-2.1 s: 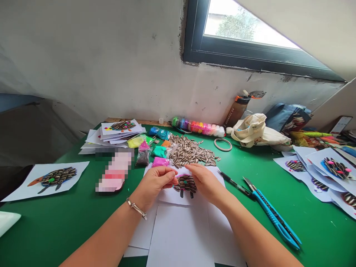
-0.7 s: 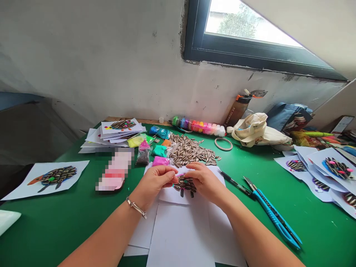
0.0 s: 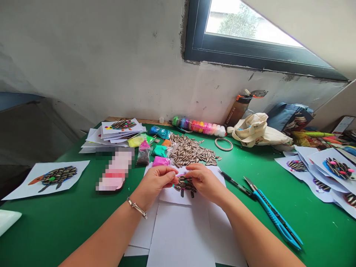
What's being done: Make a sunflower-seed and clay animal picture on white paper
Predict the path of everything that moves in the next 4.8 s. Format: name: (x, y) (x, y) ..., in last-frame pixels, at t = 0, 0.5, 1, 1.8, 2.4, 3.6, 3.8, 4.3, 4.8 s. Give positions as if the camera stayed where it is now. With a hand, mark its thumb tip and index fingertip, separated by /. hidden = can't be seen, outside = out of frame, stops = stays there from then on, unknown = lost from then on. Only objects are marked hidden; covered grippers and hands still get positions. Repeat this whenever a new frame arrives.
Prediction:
left hand: (181, 173)/(179, 173) (180, 173)/(179, 174) (180, 174)/(179, 176) (180, 177)/(181, 178) stops
right hand: (196, 178)/(182, 178) (196, 178)/(183, 180) (196, 178)/(184, 181) (199, 176)/(191, 181) (197, 177)/(190, 183) (193, 180)/(189, 184) (189, 177)/(188, 184) (189, 170)/(187, 181) (194, 178)/(185, 182)

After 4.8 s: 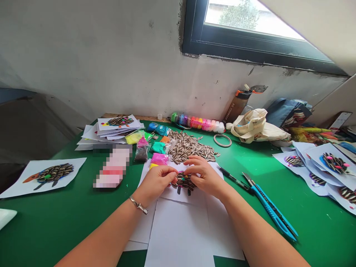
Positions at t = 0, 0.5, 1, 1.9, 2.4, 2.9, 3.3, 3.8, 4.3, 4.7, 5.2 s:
left hand: (179, 173)/(180, 177) (178, 174)/(179, 177) (181, 169)/(176, 181) (179, 166)/(177, 181) (180, 169)/(177, 184) (180, 169)/(177, 184) (179, 168)/(177, 182) (177, 168)/(175, 183) (179, 170)/(177, 184) (185, 184)/(190, 185) (191, 196)/(194, 194)
right hand: (193, 174)/(184, 178) (195, 176)/(185, 181) (193, 168)/(187, 168) (197, 171)/(193, 173) (199, 182)/(189, 182) (195, 182)/(191, 185) (201, 181)/(193, 184) (201, 183)/(194, 186) (203, 184)/(196, 186) (201, 186)/(193, 188) (201, 186)/(194, 189)

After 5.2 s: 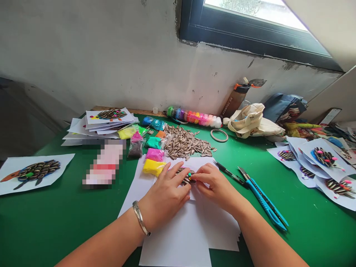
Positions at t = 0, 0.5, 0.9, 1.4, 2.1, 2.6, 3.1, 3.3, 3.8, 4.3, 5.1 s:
white card with sunflower-seed and clay animal: (182, 178) (182, 178) (182, 178) (182, 178) (182, 178) (182, 178) (182, 178) (182, 178) (182, 178) (176, 178) (190, 174)
left hand: (187, 192)/(190, 190) (189, 197)/(193, 185) (188, 196)/(193, 185) (188, 195)/(192, 183) (184, 195)/(194, 185) (171, 173)/(177, 170) (163, 164)/(167, 162) (160, 164)/(163, 164) (154, 160)/(156, 159) (153, 160)/(155, 157) (169, 163)/(170, 154)
right hand: (197, 181)/(190, 184) (197, 181)/(190, 183) (197, 181)/(190, 184) (195, 182)/(188, 185) (200, 176)/(192, 176) (195, 183)/(185, 186) (203, 174)/(194, 170) (203, 174)/(193, 168) (201, 171)/(190, 163) (199, 168)/(190, 163) (209, 160)/(205, 157)

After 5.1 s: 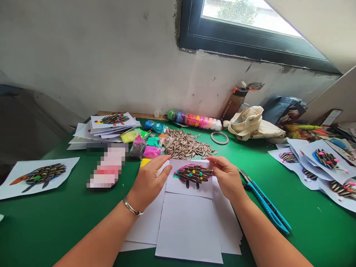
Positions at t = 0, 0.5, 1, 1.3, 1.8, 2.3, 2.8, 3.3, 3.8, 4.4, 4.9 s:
white card with sunflower-seed and clay animal: (190, 176) (197, 175) (192, 180) (184, 173) (182, 170) (172, 164) (116, 118) (113, 117) (109, 115) stops
right hand: (209, 162)/(206, 159) (212, 163)/(210, 159) (208, 163)/(206, 159) (210, 158)/(201, 162) (201, 168)/(193, 164) (197, 169)/(194, 172) (195, 171)/(189, 174) (190, 174)/(187, 178) (189, 175)/(186, 178) (188, 189)/(180, 188) (168, 243)/(156, 221)

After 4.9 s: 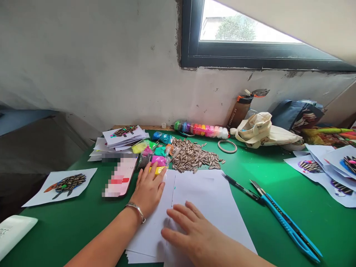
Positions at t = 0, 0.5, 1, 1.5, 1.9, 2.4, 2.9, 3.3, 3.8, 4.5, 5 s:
blank white paper sheet: (199, 210) (199, 210) (195, 218) (195, 214) (195, 214) (195, 214) (195, 214) (195, 214) (195, 214) (197, 210) (198, 209)
left hand: (161, 181)/(166, 169) (181, 205)/(190, 197) (182, 206)/(190, 197) (181, 209)/(189, 196) (182, 208)/(190, 197) (181, 209)/(189, 197) (181, 209)/(189, 197) (181, 208)/(187, 196) (180, 208)/(187, 196) (187, 259)/(195, 208) outside/(198, 213)
right hand: (175, 257)/(164, 232) (178, 263)/(171, 237) (201, 189)/(197, 178) (190, 184)/(188, 185) (182, 178)/(179, 182) (194, 171)/(189, 174) (203, 177)/(198, 178) (200, 176)/(194, 178) (201, 174)/(197, 175) (201, 170)/(196, 173) (200, 170)/(197, 171)

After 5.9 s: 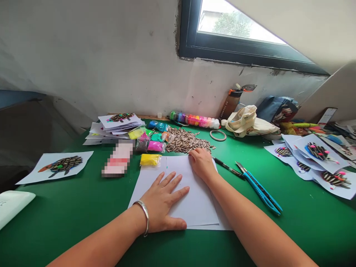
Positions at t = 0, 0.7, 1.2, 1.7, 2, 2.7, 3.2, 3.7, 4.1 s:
blank white paper sheet: (190, 185) (192, 187) (190, 185) (193, 186) (188, 178) (187, 170) (188, 166) (185, 166) (184, 167)
left hand: (185, 229)/(189, 189) (184, 222)/(188, 188) (186, 231)/(188, 188) (182, 204)/(185, 186) (180, 214)/(183, 178) (188, 199)/(193, 181) (192, 193)/(196, 174) (190, 193)/(195, 175) (188, 194)/(194, 177)
right hand: (193, 156)/(188, 156) (214, 182)/(201, 176) (211, 210)/(198, 188) (215, 204)/(201, 187) (207, 180)/(205, 188) (203, 172)/(203, 181) (205, 169)/(206, 176) (203, 168)/(205, 174) (201, 168)/(204, 173)

